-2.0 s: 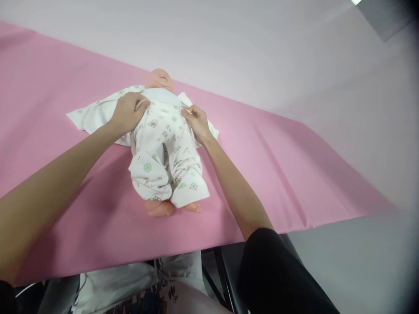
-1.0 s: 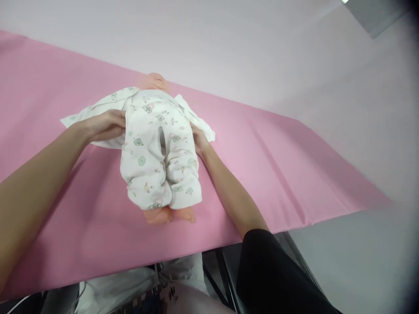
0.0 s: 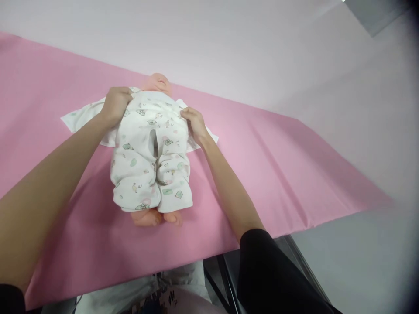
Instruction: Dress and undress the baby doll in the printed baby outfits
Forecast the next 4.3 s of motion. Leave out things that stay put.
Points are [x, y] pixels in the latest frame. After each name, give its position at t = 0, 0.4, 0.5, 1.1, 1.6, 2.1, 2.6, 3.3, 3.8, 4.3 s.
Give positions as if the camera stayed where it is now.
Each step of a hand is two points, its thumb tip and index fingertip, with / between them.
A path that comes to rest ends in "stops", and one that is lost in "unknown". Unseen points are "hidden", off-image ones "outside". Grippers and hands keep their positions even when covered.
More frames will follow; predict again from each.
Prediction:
white printed baby shirt: [134, 93] [130, 94] [130, 96] [140, 100] [157, 115] stops
white printed baby pants: [153, 155] [154, 166] stops
left hand: [136, 102]/[131, 104] [131, 102]/[113, 90] [127, 99]/[113, 89] [139, 78]/[136, 84] [173, 101]/[176, 89] [156, 98]/[158, 103] [160, 98]/[159, 104] [158, 104]/[159, 110] [159, 91]/[159, 93] [160, 90]/[162, 93]
right hand: [181, 112]/[182, 116] [183, 113]/[190, 114] [183, 115]/[191, 119] [199, 112]/[197, 123] [203, 99]/[204, 103] [158, 92]/[158, 98] [171, 104]/[165, 105] [178, 102]/[171, 102] [181, 102]/[181, 99] [179, 93]/[180, 98]

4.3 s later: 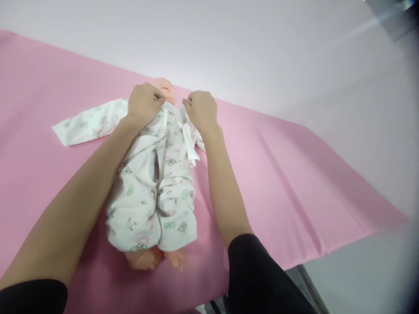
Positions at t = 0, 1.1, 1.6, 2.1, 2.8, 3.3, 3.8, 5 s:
left hand: [164, 99]/[166, 101] [167, 93]/[165, 95] [167, 97]/[168, 92] [163, 100]/[169, 93] [157, 101]/[164, 89] [155, 103]/[159, 101] [161, 121]/[165, 116] [158, 114]/[166, 96]
right hand: [186, 102]/[185, 107] [184, 106]/[183, 104] [171, 94]/[166, 100] [166, 90]/[169, 104] unknown

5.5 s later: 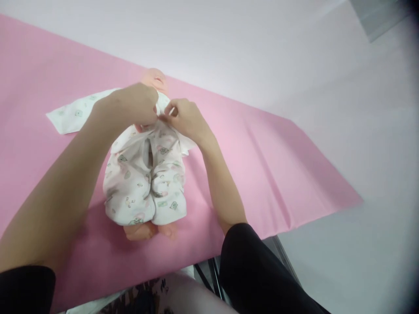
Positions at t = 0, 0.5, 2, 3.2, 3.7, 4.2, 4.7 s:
right hand: [162, 116]/[165, 120] [178, 125]/[177, 130] [166, 115]/[169, 124] [164, 107]/[162, 116] [162, 117]/[162, 121] [158, 121]/[160, 126] [157, 121]/[159, 126]

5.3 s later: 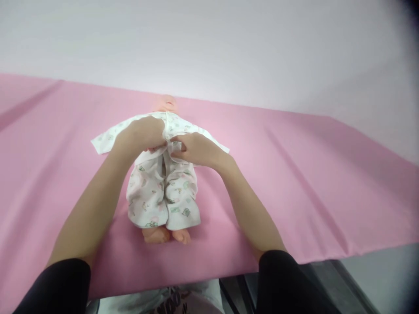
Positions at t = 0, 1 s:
right hand: [175, 154]/[171, 143] [181, 158]/[180, 152]

